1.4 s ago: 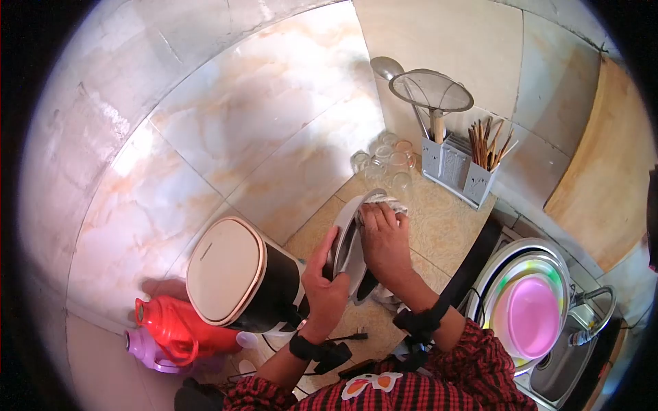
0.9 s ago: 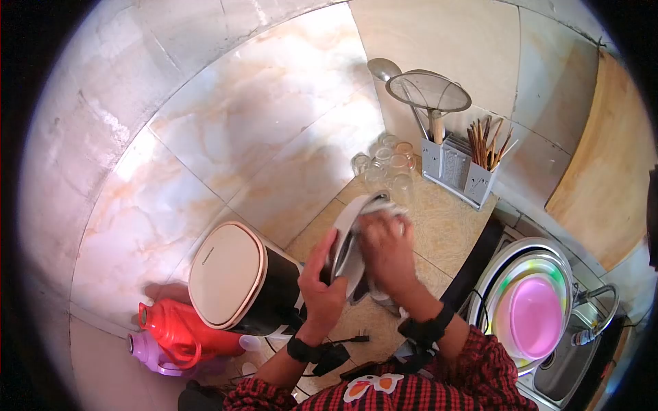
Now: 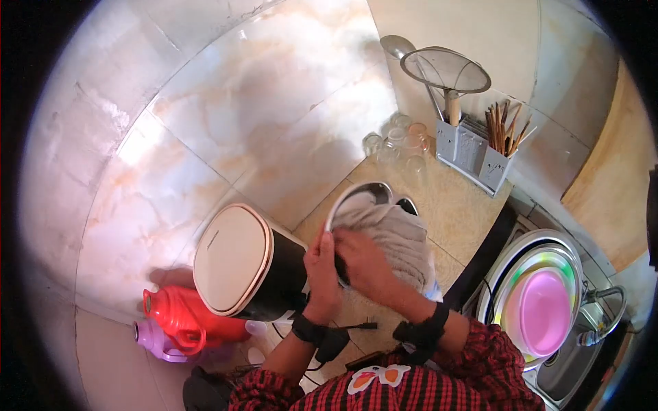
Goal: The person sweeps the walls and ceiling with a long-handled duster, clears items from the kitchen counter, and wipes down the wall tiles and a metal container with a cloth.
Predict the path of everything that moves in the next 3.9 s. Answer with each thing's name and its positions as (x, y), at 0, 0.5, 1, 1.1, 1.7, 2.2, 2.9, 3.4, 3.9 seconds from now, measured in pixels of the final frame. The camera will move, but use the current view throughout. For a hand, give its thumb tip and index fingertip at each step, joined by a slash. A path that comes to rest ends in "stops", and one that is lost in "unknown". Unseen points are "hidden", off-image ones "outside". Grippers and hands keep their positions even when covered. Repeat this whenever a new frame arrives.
two-compartment steel tray: (366, 218) (355, 229) (369, 225) (369, 226) (347, 215) (361, 222) (364, 216) (357, 195) (368, 185)
grey cleaning cloth: (395, 238) (378, 227) (405, 272) (406, 273) (413, 245) (413, 234) (405, 241) (391, 262) (396, 215)
left hand: (325, 236)/(330, 220) (323, 230)/(324, 212) (357, 242)/(350, 212) (351, 244)/(348, 213) (306, 237)/(293, 204) (323, 245)/(316, 206) (326, 237)/(321, 204) (320, 225)/(306, 187) (344, 228)/(339, 186)
right hand: (348, 260)/(337, 239) (369, 243)/(358, 222) (351, 276)/(347, 254) (352, 276)/(345, 259) (433, 213)/(430, 200) (390, 225)/(380, 200) (385, 219)/(387, 188) (381, 261)/(379, 237) (374, 223)/(368, 194)

